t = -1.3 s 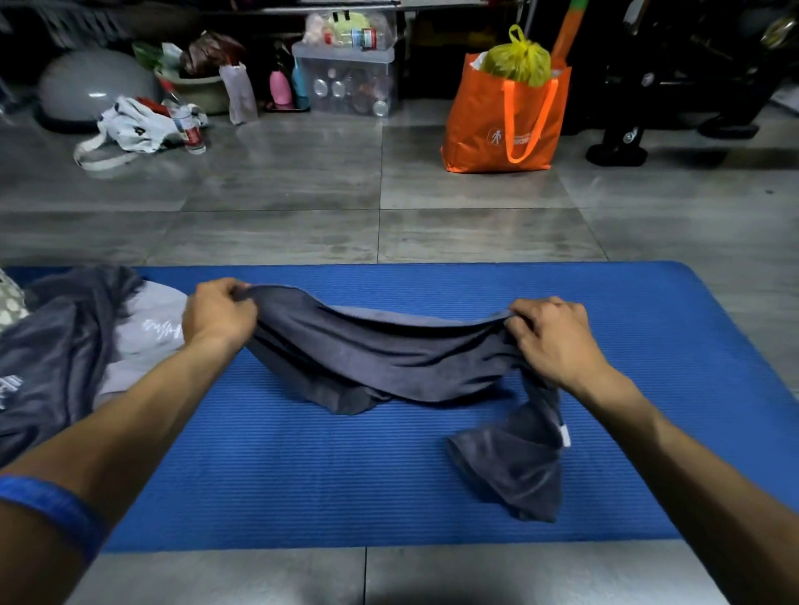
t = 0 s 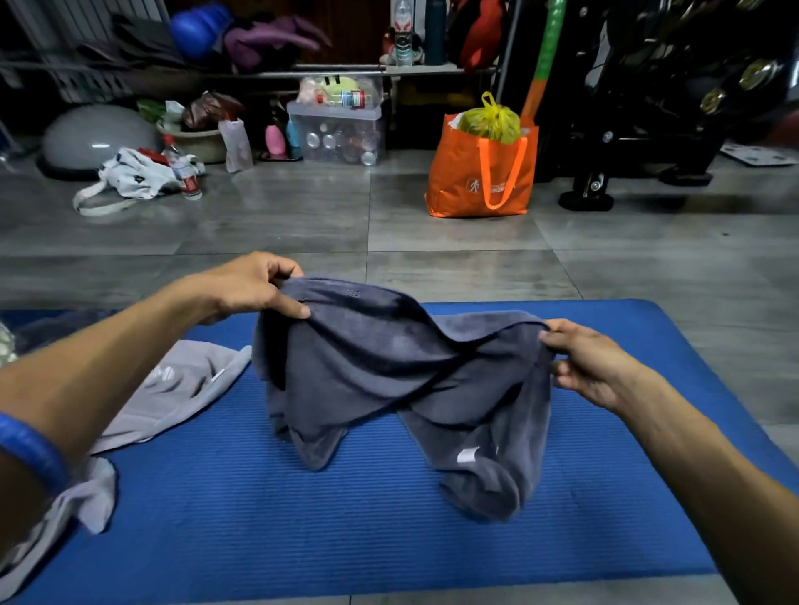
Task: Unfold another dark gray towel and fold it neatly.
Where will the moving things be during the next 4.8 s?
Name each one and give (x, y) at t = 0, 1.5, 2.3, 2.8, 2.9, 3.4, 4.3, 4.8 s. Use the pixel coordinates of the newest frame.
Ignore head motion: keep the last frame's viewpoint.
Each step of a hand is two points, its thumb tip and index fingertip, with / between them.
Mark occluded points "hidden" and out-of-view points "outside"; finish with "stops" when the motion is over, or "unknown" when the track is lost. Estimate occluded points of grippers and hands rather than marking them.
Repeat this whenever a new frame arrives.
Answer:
dark gray towel with white logo: (406, 368) (417, 413) (418, 432) (422, 429) (419, 424) (394, 282) (401, 435) (420, 439)
left hand: (310, 319)/(300, 303) (305, 519)/(313, 490) (306, 515)/(317, 493) (257, 442)/(246, 447) (250, 399)/(233, 401) (185, 219)/(191, 209) (266, 524)/(266, 517) (431, 427)/(441, 409)
right hand: (539, 341)/(540, 335) (561, 485)/(562, 476) (571, 523)/(571, 506) (608, 434)/(635, 443) (622, 395)/(618, 398) (635, 223)/(621, 206) (609, 519)/(617, 521) (616, 470)/(616, 464)

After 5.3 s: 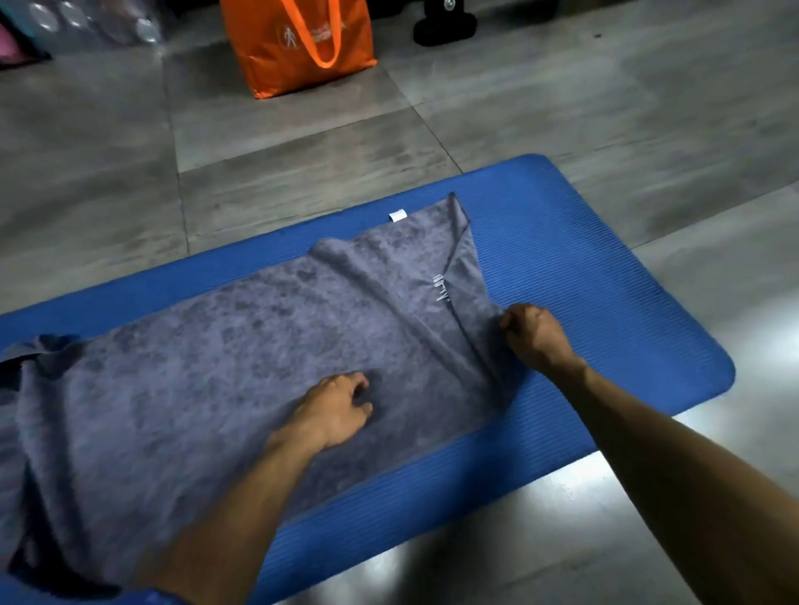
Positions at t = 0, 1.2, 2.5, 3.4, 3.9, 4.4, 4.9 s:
dark gray towel with white logo: (262, 393) (343, 357) (344, 368) (330, 382) (244, 413) (219, 420) (191, 446)
left hand: (373, 406)/(373, 385) (424, 387)/(426, 321) (444, 455)/(454, 445) (95, 551)/(119, 507) outside/(75, 604) outside (109, 602)/(83, 553)
right hand: (515, 329)/(514, 329) (530, 244)/(525, 241) (653, 350)/(667, 344) (217, 530)/(195, 477) (151, 492)/(135, 494) (80, 419)/(85, 407) (99, 361)/(85, 357)

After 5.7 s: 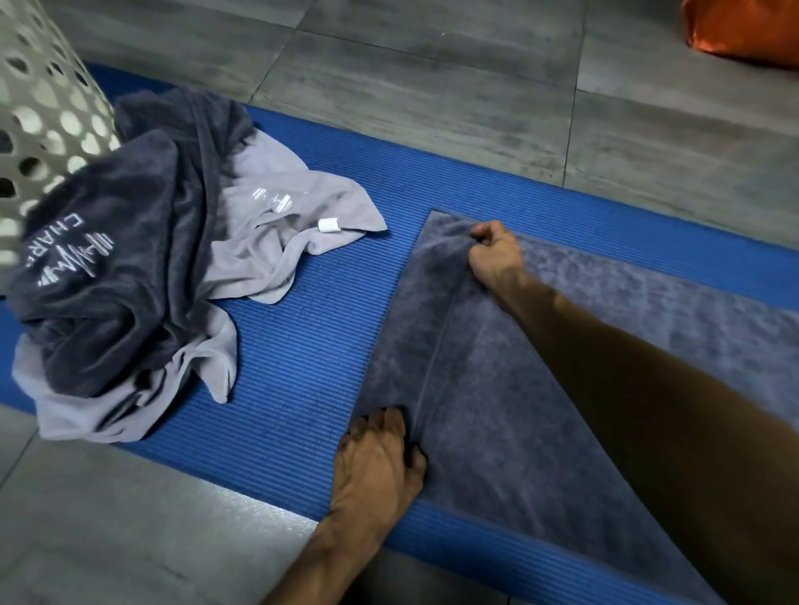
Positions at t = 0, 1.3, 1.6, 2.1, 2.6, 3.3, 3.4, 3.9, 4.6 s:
dark gray towel with white logo: (593, 418) (644, 415) (670, 430) (693, 445) (622, 430) (641, 429) (672, 436) (727, 462) (688, 446)
left hand: (418, 473)/(399, 453) (399, 458)/(406, 429) (391, 454)/(394, 422) (367, 444)/(347, 418) (371, 438)/(383, 392) (432, 456)/(447, 391) (444, 486)/(473, 414) (467, 537)/(491, 494) (447, 516)/(450, 491)
right hand: (473, 254)/(460, 241) (468, 390)/(462, 359) (484, 548)/(457, 494) (504, 552)/(479, 502) (444, 275)/(428, 256) (420, 277)/(422, 272) (449, 273)/(446, 275) (547, 325)/(542, 308) (529, 280)/(527, 241)

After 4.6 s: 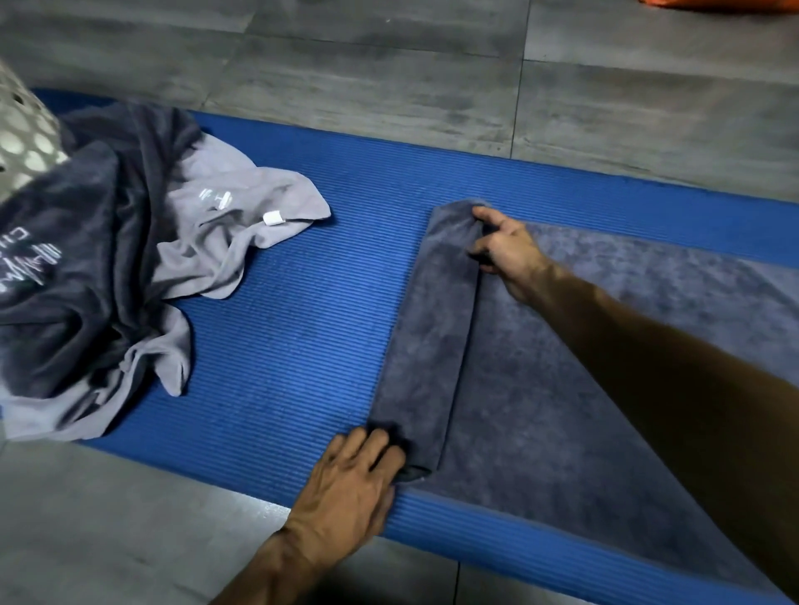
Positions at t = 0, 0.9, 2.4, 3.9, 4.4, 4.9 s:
dark gray towel with white logo: (624, 399) (633, 397) (619, 376) (598, 379) (607, 386) (610, 387)
left hand: (391, 487)/(396, 463) (404, 509)/(430, 486) (439, 434)/(443, 398) (396, 475)/(408, 430) (416, 510)/(422, 471) (430, 495)/(430, 467)
right hand: (470, 251)/(467, 213) (476, 255)/(479, 215) (422, 264)/(442, 225) (458, 217)/(452, 215) (471, 217)/(466, 201) (480, 231)/(477, 193)

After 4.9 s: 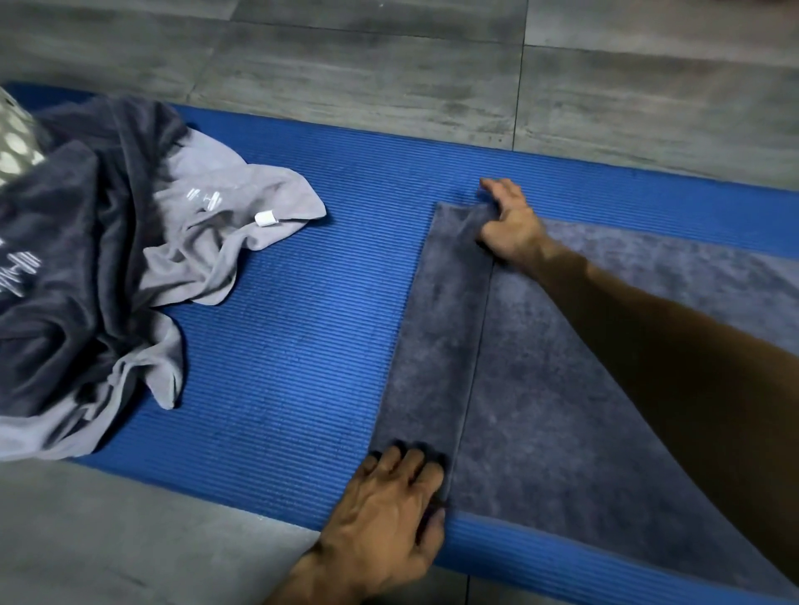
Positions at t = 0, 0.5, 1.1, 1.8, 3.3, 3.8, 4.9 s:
dark gray towel with white logo: (624, 393) (622, 386) (649, 391) (775, 430) (735, 405) (732, 402) outside
left hand: (438, 509)/(436, 479) (449, 476)/(449, 418) (414, 422)/(394, 419) (514, 536)/(537, 481) (538, 475)/(541, 416) (523, 451)/(516, 394) (718, 555)/(718, 483)
right hand: (483, 228)/(479, 188) (419, 257)/(427, 211) (403, 306)/(424, 300) (557, 320)/(569, 318) (503, 277)/(522, 238) (489, 270)/(524, 221) (681, 314)/(694, 323)

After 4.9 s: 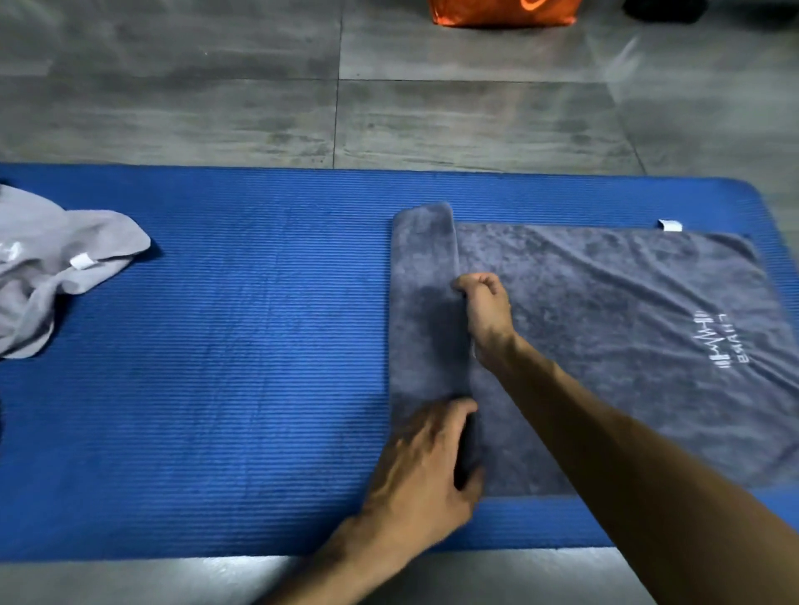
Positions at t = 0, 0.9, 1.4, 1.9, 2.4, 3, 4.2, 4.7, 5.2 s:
dark gray towel with white logo: (587, 355) (592, 357) (576, 357) (453, 379) (434, 368) (420, 361) (514, 383) (520, 388) (502, 377)
left hand: (477, 466)/(474, 408) (428, 492)/(432, 479) (393, 442)/(380, 440) (234, 480)/(232, 440) (295, 488)/(301, 428) (277, 458)/(282, 412) (362, 487)/(362, 453) (362, 502)/(363, 483) (374, 468)/(404, 402)
right hand: (452, 281)/(463, 286) (405, 328)/(422, 316) (366, 343)/(383, 338) (243, 384)/(237, 379) (267, 329)/(275, 294) (255, 295)/(277, 273) (398, 363)/(410, 365) (410, 398)/(418, 380) (351, 327)/(355, 289)

